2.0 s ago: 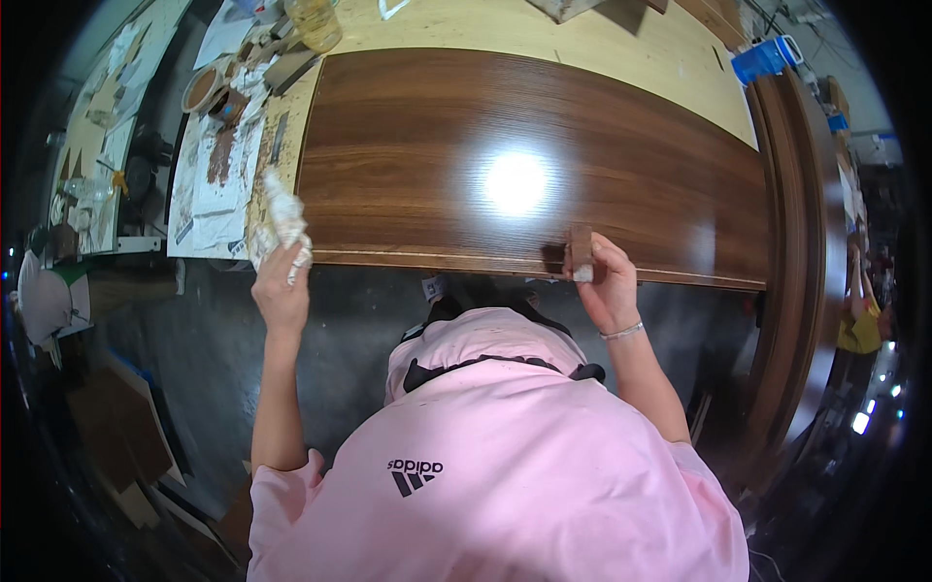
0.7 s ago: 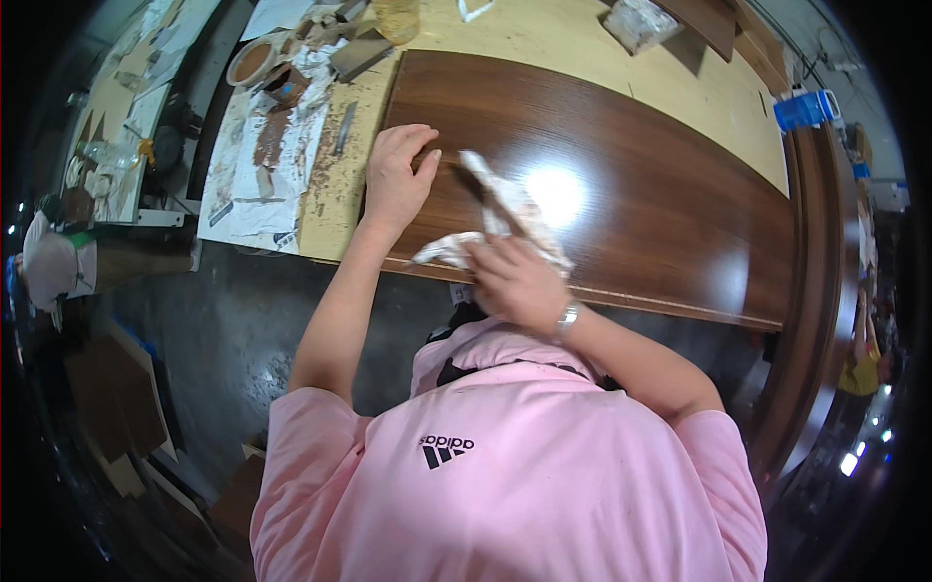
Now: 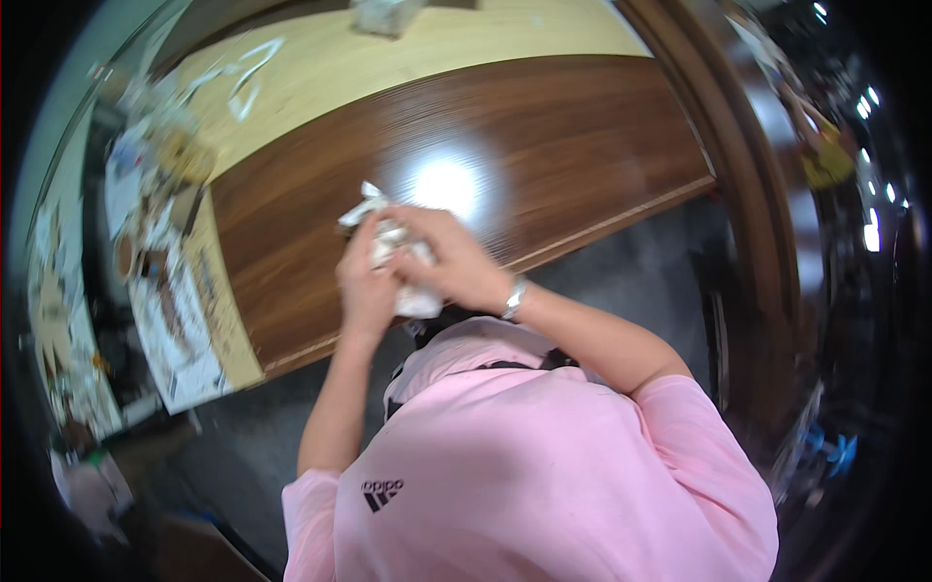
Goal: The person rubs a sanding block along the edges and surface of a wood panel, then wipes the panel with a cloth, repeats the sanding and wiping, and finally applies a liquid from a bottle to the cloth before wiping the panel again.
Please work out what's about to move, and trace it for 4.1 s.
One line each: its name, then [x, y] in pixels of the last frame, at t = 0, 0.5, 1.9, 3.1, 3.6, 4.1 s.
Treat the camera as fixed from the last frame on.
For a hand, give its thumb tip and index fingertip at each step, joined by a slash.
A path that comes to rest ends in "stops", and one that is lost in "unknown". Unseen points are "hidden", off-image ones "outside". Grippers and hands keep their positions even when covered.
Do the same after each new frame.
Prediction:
stained white cloth: [393, 250] [515, 183] [696, 175] [702, 166] [690, 172] [637, 177]
left hand: [404, 255]/[383, 213] [423, 171]/[428, 146] [405, 180]/[411, 155] stops
right hand: [398, 265]/[391, 204] [534, 221]/[534, 209] [683, 189]/[683, 185] [700, 181]/[703, 177] [679, 192]/[676, 185] [639, 216]/[634, 206]

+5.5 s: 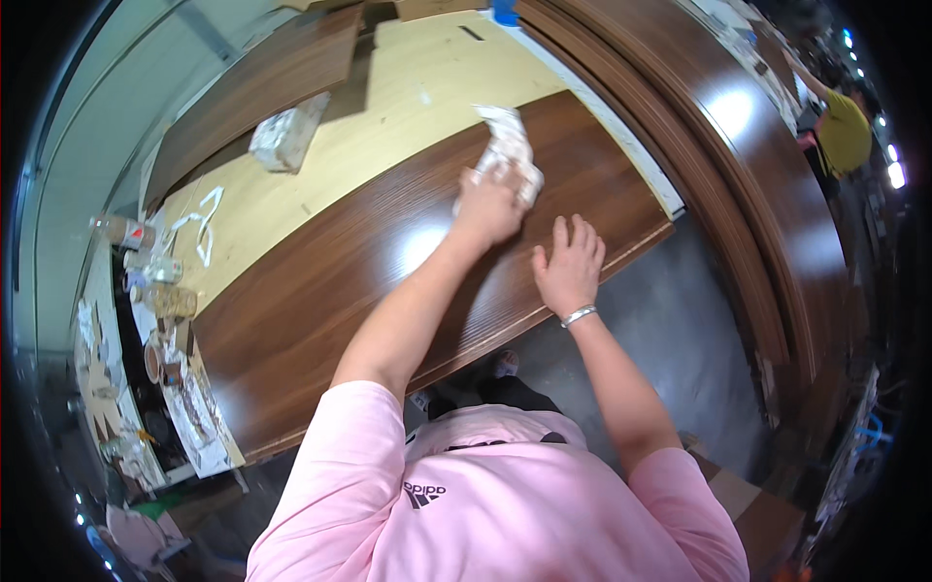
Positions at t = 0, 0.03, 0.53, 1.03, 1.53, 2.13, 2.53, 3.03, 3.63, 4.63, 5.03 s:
stained white cloth: [505, 157] [510, 163] [229, 355] [286, 296] [227, 359] [362, 334] [386, 325] [399, 323] [415, 336] [298, 389] [307, 393]
left hand: [510, 202]/[509, 176] [521, 213]/[522, 187] [264, 369]/[244, 355] [323, 322]/[315, 297] [255, 353]/[240, 345] [300, 332]/[323, 305] [365, 356]/[350, 334] [271, 347]/[287, 356] [382, 380]/[380, 368] [213, 431]/[207, 424] [243, 406]/[238, 391]
right hand: [538, 246]/[561, 216] [540, 245]/[563, 215] [550, 233]/[569, 207] [554, 230]/[571, 204] [557, 230]/[576, 206] [397, 308]/[398, 295] [390, 280]/[392, 270] [475, 179]/[478, 178] [417, 220]/[410, 200] [442, 254]/[415, 271] [388, 356]/[369, 343]

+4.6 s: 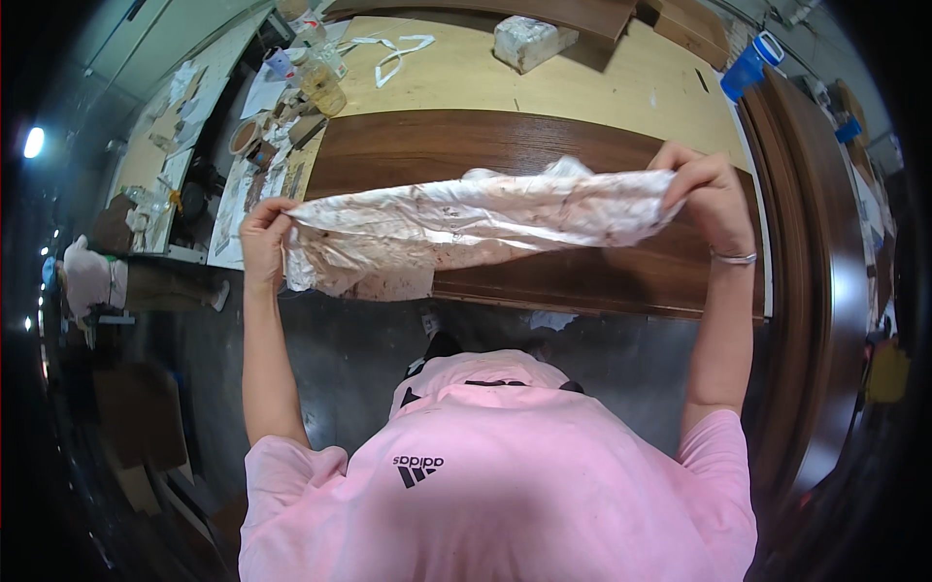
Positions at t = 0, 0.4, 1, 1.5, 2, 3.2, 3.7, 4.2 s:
stained white cloth: [466, 226] [434, 243] [395, 199] [415, 186] [378, 193] [324, 215] [328, 164] [348, 165]
clear bottle of yellowish liquid: [320, 87] [320, 87] [320, 87] [320, 87] [320, 87] [329, 82] [329, 106] [374, 93]
left hand: [290, 216]/[292, 206] [336, 217]/[343, 201] [336, 297]/[350, 280] [396, 178]/[400, 160] [349, 169]/[356, 171] [299, 207]/[313, 196] [306, 141]/[309, 125] [310, 137]/[331, 129]
right hand: [681, 211]/[664, 206] [554, 259]/[539, 239] [507, 137]/[509, 140] [448, 106]/[450, 101] [403, 173]/[433, 122] [323, 101]/[343, 73] [357, 124]/[347, 90] [395, 100]/[382, 84]

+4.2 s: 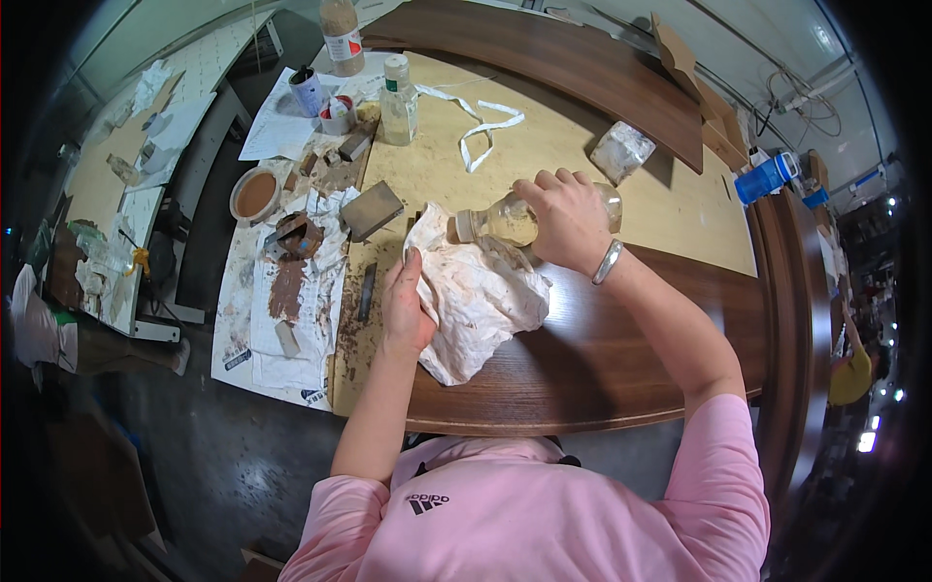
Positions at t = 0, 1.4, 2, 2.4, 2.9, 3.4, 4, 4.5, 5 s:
stained white cloth: [473, 298] [389, 267] [448, 264] [515, 266] [692, 305] [736, 299] [733, 275] [739, 312] [743, 335]
clear bottle of yellowish liquid: [532, 218] [436, 159] stops
left hand: [413, 249]/[433, 236] [457, 282]/[449, 241] [534, 282]/[525, 243] [574, 294]/[573, 259] [715, 354]/[724, 324] [741, 334]/[755, 319] [739, 303]/[749, 292] [739, 349]/[754, 335] [739, 382]/[747, 374]
right hand: [543, 226]/[527, 200] [478, 178]/[498, 142] [690, 363]/[701, 350] [684, 367]/[696, 352] [733, 378]/[744, 365] [743, 381]/[743, 377] [746, 378]/[747, 374] [748, 385]/[743, 382] [755, 398]/[752, 395]

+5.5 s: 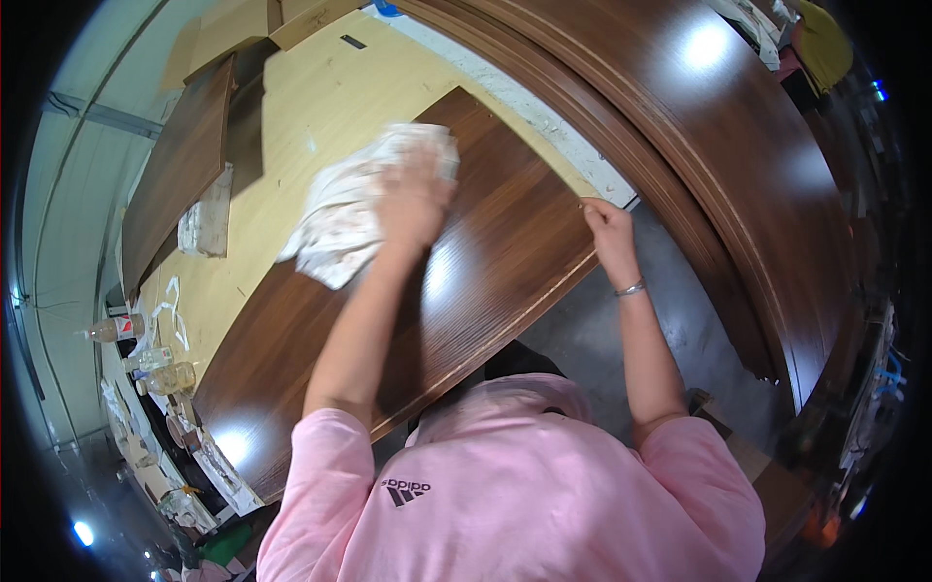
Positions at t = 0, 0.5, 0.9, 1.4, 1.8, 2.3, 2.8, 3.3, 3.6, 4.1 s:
stained white cloth: [367, 201] [501, 198] [488, 208] [234, 419] [326, 379] [293, 492] [263, 468] [223, 428] [232, 390] [304, 257]
left hand: [446, 183]/[433, 144] [594, 265]/[615, 231] [581, 276]/[601, 240] [240, 371]/[219, 370] [414, 388]/[385, 358] [312, 473]/[296, 466] [272, 418]/[251, 408] [227, 395]/[215, 390] [253, 346]/[236, 334] [384, 217]/[354, 188]
right hand: [586, 206]/[579, 204] [647, 220]/[609, 214] [640, 205]/[621, 208] [552, 180]/[571, 164] [564, 158]/[585, 149] [572, 140]/[595, 127] [576, 139]/[602, 132] [565, 152]/[584, 152] [580, 159]/[595, 162] [558, 169]/[567, 176]

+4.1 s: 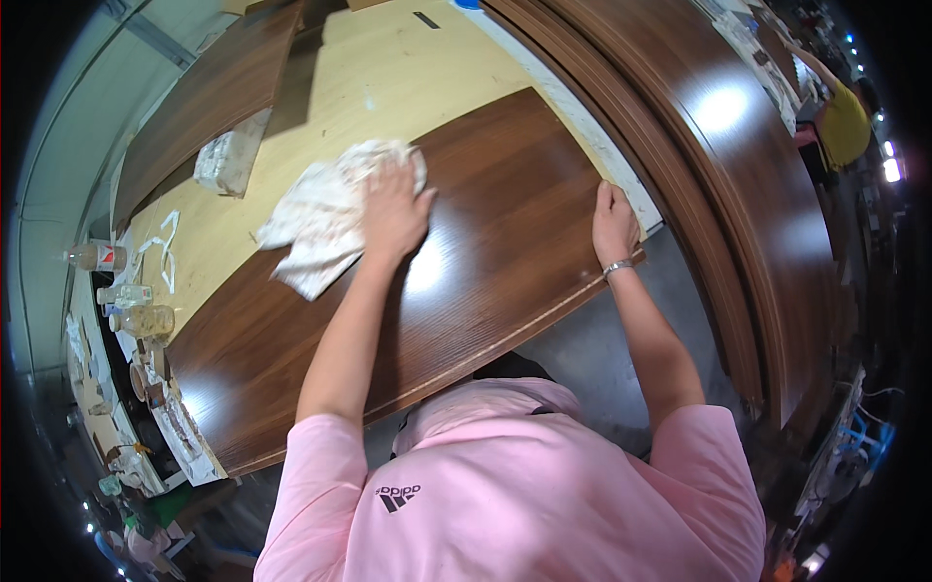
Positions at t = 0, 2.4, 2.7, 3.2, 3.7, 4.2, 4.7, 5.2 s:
stained white cloth: [338, 212] [377, 442] [479, 344] [582, 199] [571, 167] [532, 161] [402, 211] [270, 323]
glossy brown wood panel: [415, 276] [456, 232] [622, 185] [708, 169] [709, 160] [703, 165] [660, 76] [660, 76]
left hand: [430, 191]/[406, 155] [363, 432]/[377, 414] [501, 265]/[501, 275] [641, 109]/[635, 131] [632, 84]/[615, 106] [533, 47]/[550, 82] [380, 151]/[401, 157] [330, 290]/[307, 263]
right hand: [604, 182]/[606, 192] [828, 175]/[822, 179] [835, 334]/[831, 332] [827, 336]/[823, 337] [822, 294]/[821, 310] [838, 282]/[831, 293] [618, 217]/[625, 187] [573, 181]/[591, 186]

